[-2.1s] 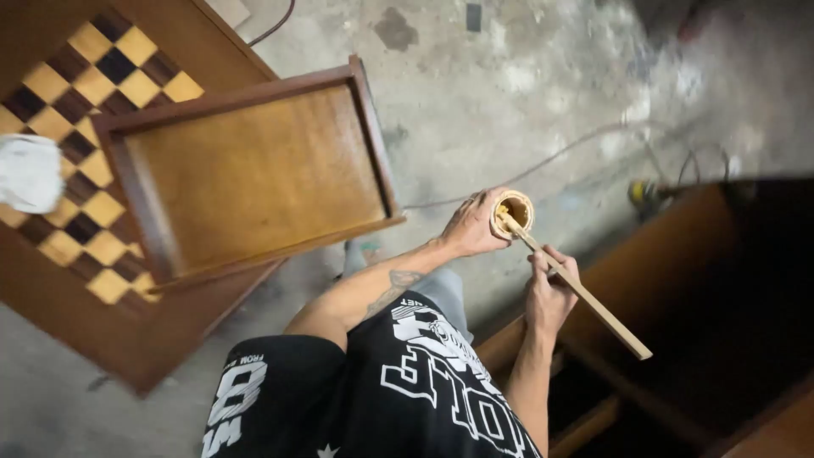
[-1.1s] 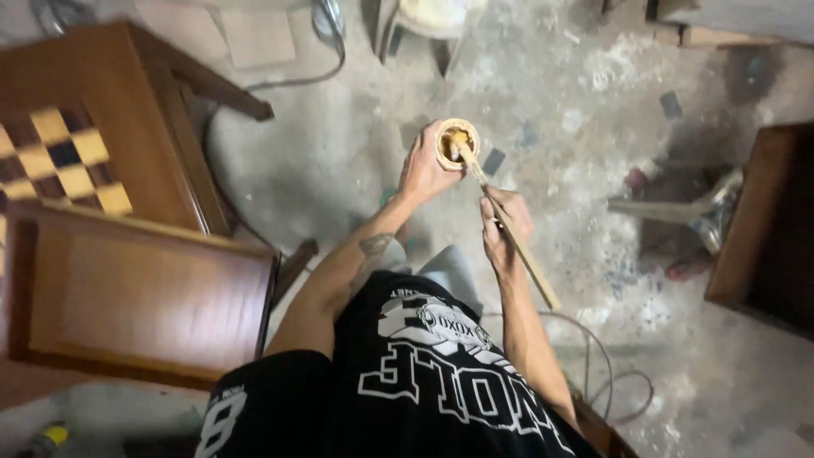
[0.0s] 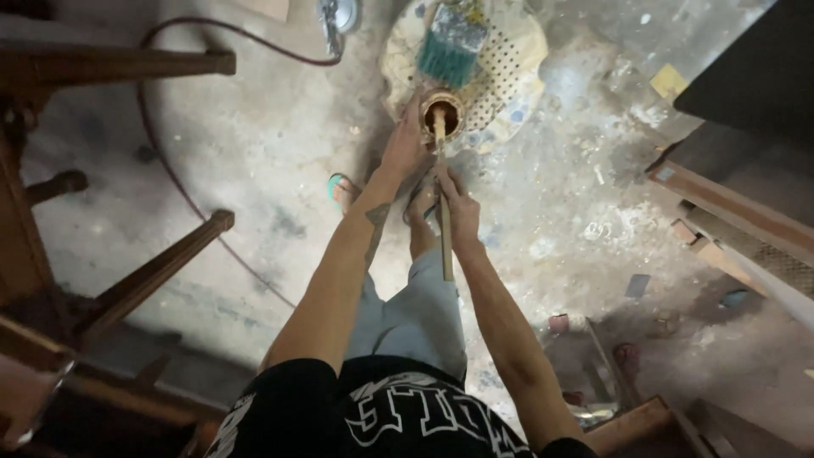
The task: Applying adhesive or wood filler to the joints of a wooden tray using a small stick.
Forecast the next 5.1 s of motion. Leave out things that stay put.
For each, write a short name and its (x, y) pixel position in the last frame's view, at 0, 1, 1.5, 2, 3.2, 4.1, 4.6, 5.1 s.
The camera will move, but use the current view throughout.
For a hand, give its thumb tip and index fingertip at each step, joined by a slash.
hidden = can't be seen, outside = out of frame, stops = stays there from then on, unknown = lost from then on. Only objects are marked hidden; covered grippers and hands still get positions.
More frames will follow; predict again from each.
small orange can of wood filler: (440, 114) (444, 98) stops
long wooden stirring stick: (444, 197) (425, 132) (422, 130) (419, 127) (412, 125) (416, 127) (421, 122) (394, 158)
small metal spatula: (444, 172) (457, 125) (448, 126) (443, 127) (443, 124) (436, 128) (446, 124) hidden
left hand: (421, 142)/(417, 91) (414, 145)/(419, 144) (414, 145)/(421, 152) (410, 142)/(417, 156) (406, 141)/(406, 154) (410, 142)/(408, 155) (415, 140)/(417, 150) (444, 88)/(442, 90)
right hand: (440, 193)/(438, 168) (461, 138)/(450, 119) (450, 134)/(438, 121) (444, 141)/(436, 129) (449, 139)/(439, 120) (447, 140)/(431, 124) (454, 136)/(445, 132) (479, 145)/(484, 128)

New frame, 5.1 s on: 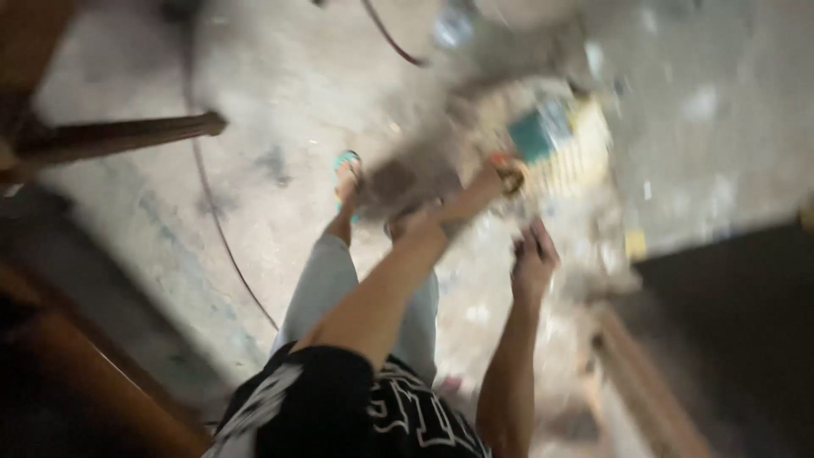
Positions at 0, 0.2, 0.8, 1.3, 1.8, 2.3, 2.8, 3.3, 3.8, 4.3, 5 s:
long wooden stirring stick: (469, 204) (456, 213) (408, 243) hidden hidden hidden hidden hidden hidden hidden hidden
left hand: (527, 171)/(525, 171) (487, 179)/(484, 189) (230, 246)/(246, 251) (75, 257)/(80, 257) outside outside outside outside outside outside outside
right hand: (527, 230)/(538, 220) (539, 249)/(548, 234) (427, 162)/(432, 139) outside outside outside outside outside outside outside outside

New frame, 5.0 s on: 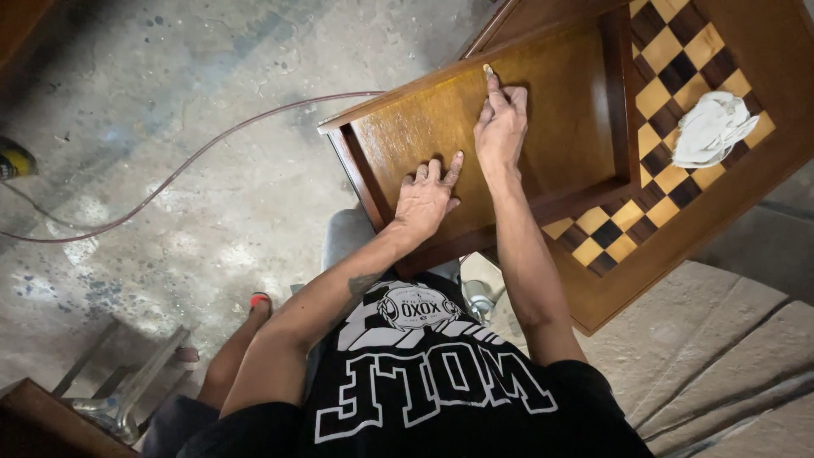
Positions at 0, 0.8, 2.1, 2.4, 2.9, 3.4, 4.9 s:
right hand: (494, 82)/(502, 103) (500, 87)/(501, 95) (513, 88)/(497, 74) (517, 86)/(495, 75) (523, 80)/(499, 68) (525, 74)/(500, 63) (514, 83)/(498, 73)

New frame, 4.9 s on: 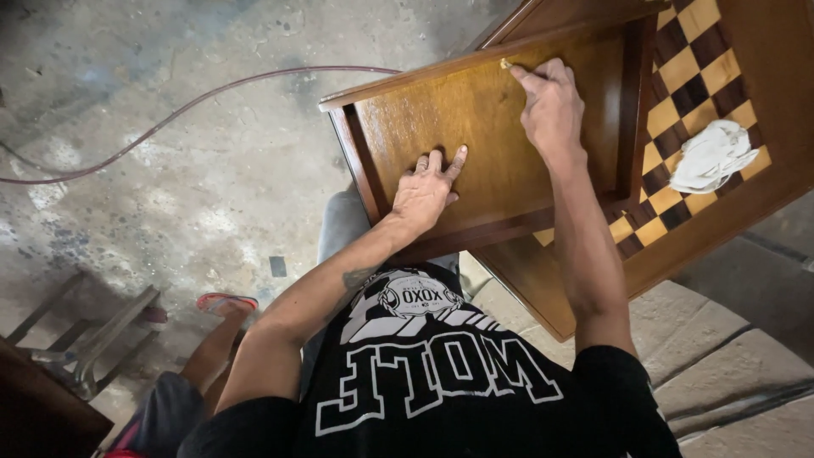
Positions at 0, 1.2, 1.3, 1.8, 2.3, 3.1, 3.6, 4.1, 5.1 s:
small metal spatula: (509, 67) (455, 162) (444, 160) (428, 157) (415, 156) stops
shallow wooden tray: (495, 134) (495, 134) (508, 137) (509, 130) stops
left hand: (455, 198)/(462, 147) (422, 209)/(407, 195) (389, 195)/(340, 171) (394, 194)/(364, 173) (393, 190)/(372, 183) stops
right hand: (528, 83)/(513, 70) (475, 176)/(460, 165) (467, 175)/(448, 162) (455, 174)/(433, 159) (438, 171)/(416, 157) (438, 172)/(416, 156) (437, 169)/(415, 154) (440, 169)/(420, 156) (444, 171)/(422, 156)

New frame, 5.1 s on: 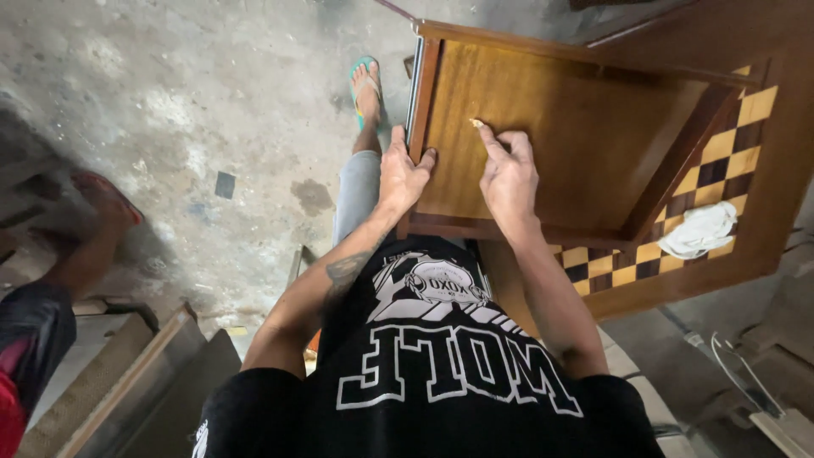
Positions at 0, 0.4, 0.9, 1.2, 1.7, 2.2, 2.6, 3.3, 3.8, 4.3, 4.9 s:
small metal spatula: (478, 125) (478, 124) (473, 125) (474, 124) (476, 126) (543, 135) (688, 182) (577, 18) (586, 21) hidden hidden
shallow wooden tray: (563, 137) (561, 138) (563, 137) (562, 138) (563, 138) (553, 140) (544, 128) (520, 130) (508, 134) (509, 121) (513, 110)
left hand: (434, 153)/(414, 138) (435, 150)/(414, 136) (435, 153)/(415, 136) (435, 153)/(416, 139) (434, 155)/(415, 141) (435, 139)/(418, 121) (442, 136)/(422, 109) (400, 32)/outside (417, 24)/(422, 24) (412, 42)/(419, 29) outside
right hand: (495, 153)/(480, 129) (493, 151)/(480, 127) (487, 154)/(473, 130) (489, 150)/(474, 127) (492, 155)/(478, 132) (547, 166)/(544, 139) (680, 177)/(681, 172) (567, 28)/(575, 1) (573, 17)/(591, 52) outside outside

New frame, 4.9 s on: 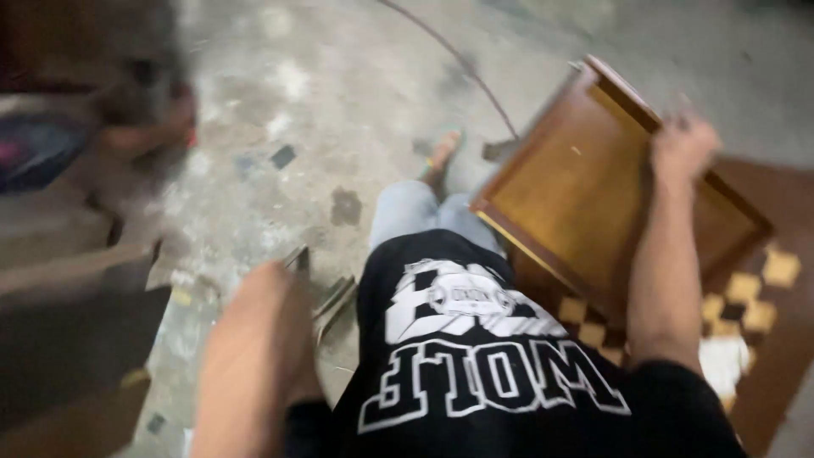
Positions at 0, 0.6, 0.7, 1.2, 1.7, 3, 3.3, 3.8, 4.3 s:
small metal spatula: hidden (686, 131) (688, 131) (697, 133) (708, 135) (707, 137) (705, 179) (701, 253) (658, 335)
shallow wooden tray: (610, 197) (622, 208) (618, 204) (620, 217) (624, 196) (625, 198) (632, 216) (632, 224) (626, 216)
left hand: (451, 357)/(506, 385) (618, 255)/(646, 270) (589, 188)/(616, 196) (551, 125)/(561, 117) (595, 79)/(592, 85) (535, 116)/(532, 123) (462, 176)/(459, 157) (460, 171)/(444, 159) (548, 147)/(543, 124)
right hand: (674, 115)/(680, 95) (681, 130)/(683, 133) (681, 131)/(683, 130) (697, 150)/(689, 158) (703, 133)/(692, 150) (701, 135)/(701, 142) (689, 142)/(700, 137) (692, 251)/(705, 247) (654, 324)/(652, 333)

